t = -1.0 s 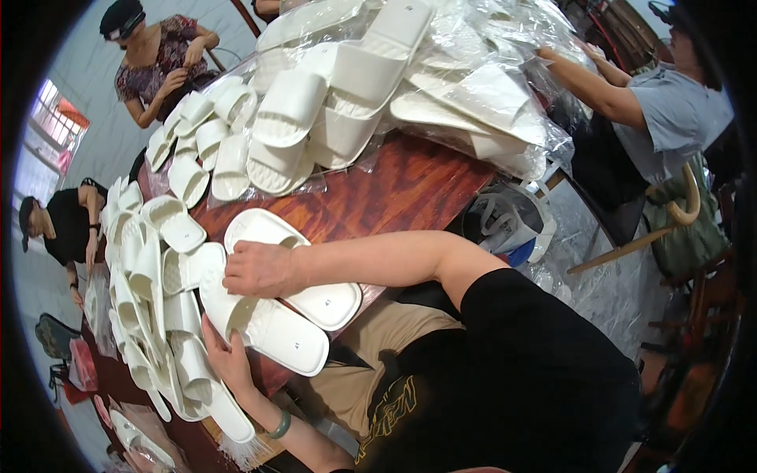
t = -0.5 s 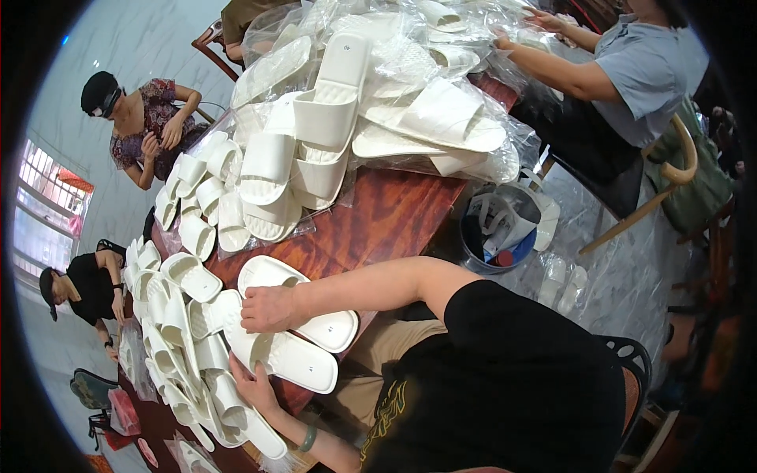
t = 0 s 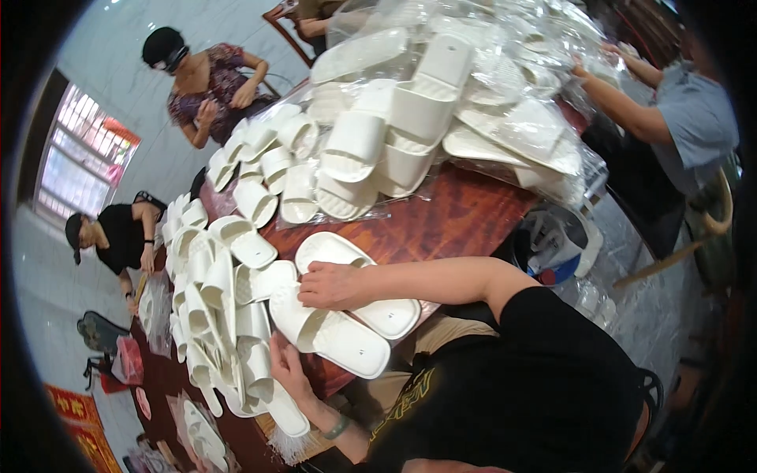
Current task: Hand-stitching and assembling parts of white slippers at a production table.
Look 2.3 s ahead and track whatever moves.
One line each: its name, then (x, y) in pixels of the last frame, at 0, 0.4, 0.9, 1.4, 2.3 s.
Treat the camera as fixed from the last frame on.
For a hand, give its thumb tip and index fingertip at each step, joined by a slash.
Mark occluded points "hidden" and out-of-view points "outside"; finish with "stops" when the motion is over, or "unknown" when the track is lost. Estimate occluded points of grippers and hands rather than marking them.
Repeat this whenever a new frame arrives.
left hand: (291, 348)/(274, 335) (303, 374)/(301, 353) (285, 371)/(295, 339) (339, 382)/(354, 385) (334, 362)/(342, 350)
right hand: (319, 304)/(311, 299) (309, 330)/(301, 324) (325, 368)/(318, 365) (321, 353)/(318, 350) (363, 352)/(346, 357)

